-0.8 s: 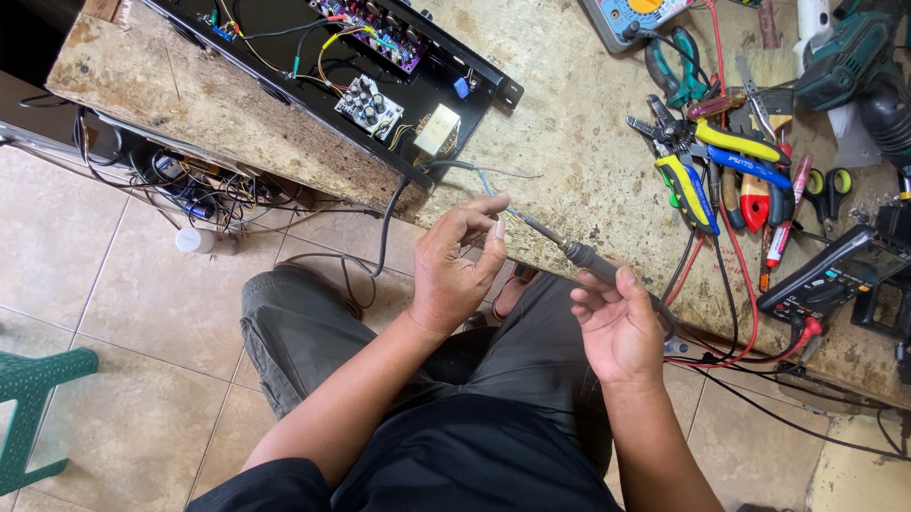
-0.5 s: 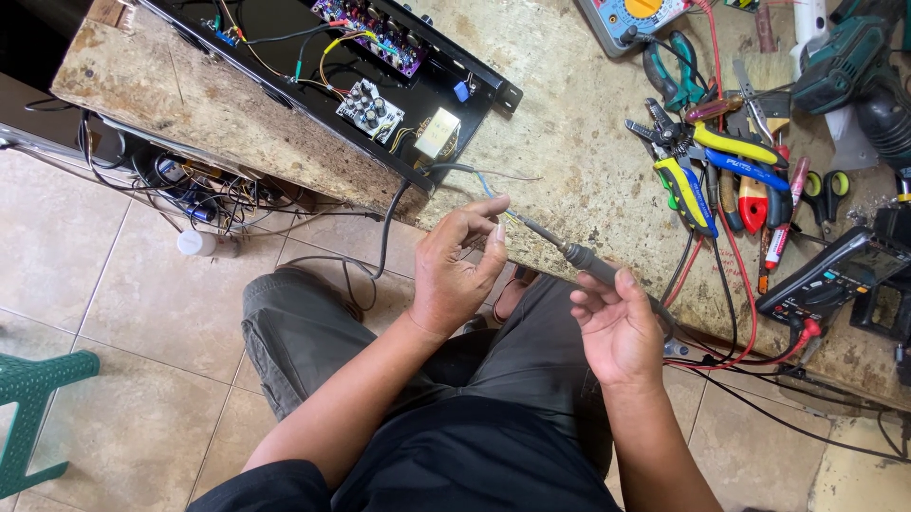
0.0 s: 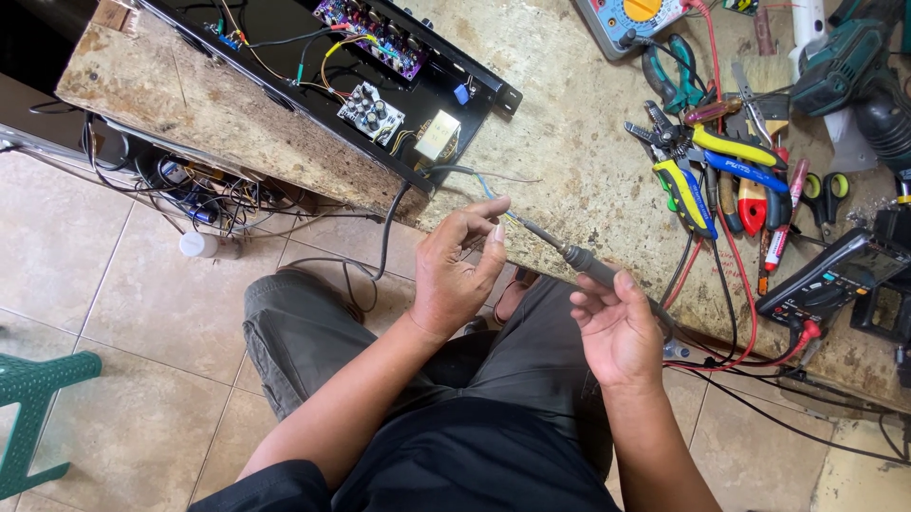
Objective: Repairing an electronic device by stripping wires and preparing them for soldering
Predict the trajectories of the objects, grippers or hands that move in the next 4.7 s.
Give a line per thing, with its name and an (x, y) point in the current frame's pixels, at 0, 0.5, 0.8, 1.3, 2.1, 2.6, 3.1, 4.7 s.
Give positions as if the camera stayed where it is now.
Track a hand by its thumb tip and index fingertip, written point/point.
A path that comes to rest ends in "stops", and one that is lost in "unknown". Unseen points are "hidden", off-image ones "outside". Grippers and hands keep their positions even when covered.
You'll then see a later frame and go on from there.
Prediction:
grey soldering iron: (585, 262) (584, 262) (583, 262) (583, 261) (583, 262) (585, 262) (616, 237) (644, 228)
black power cord with stripped wire ends: (453, 168) (452, 169) (451, 167) (450, 168) (449, 169) (451, 169) (410, 192) (488, 200)
left hand: (500, 228)/(496, 236) (502, 227)/(497, 234) (503, 227)/(498, 236) (503, 226)/(497, 235) (506, 224)/(503, 233) (509, 224)/(505, 233) (507, 180)/(520, 170) (480, 164)/(490, 174)
right hand: (624, 282)/(603, 268) (622, 283)/(602, 267) (622, 282)/(603, 265) (620, 283)/(604, 266) (621, 285)/(606, 268) (623, 284)/(608, 266) (656, 262)/(639, 261) (685, 256)/(649, 247)

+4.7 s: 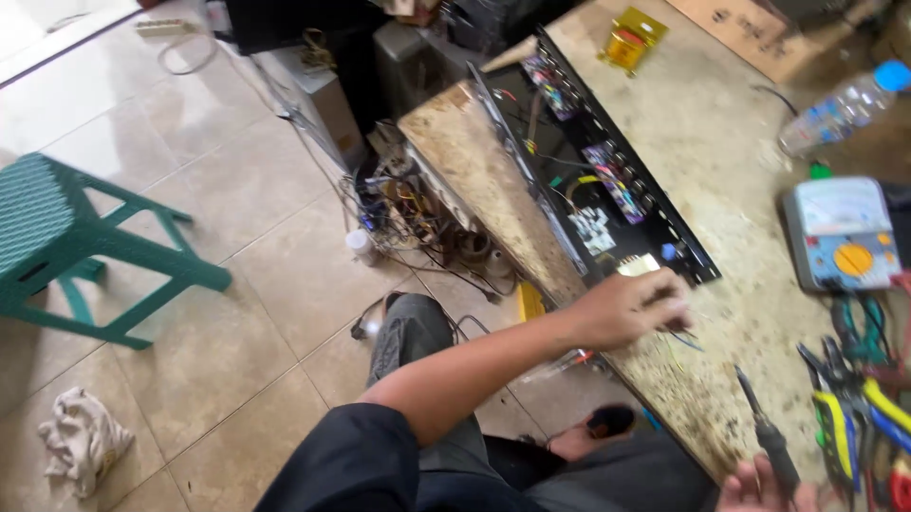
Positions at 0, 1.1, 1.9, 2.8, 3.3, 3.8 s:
grey soldering iron: (770, 438) (741, 429) (739, 427) (736, 427) (734, 426) (738, 419)
left hand: (686, 304)/(684, 315) (703, 333)/(690, 334) (704, 334)/(689, 334) (703, 334)/(691, 334) (702, 334)/(691, 336) (679, 329)/(680, 329)
right hand: (807, 491)/(770, 460) (782, 469)/(754, 456) (773, 470)/(755, 451) (769, 469)/(762, 457) (768, 470)/(759, 454) (768, 455)/(741, 435)

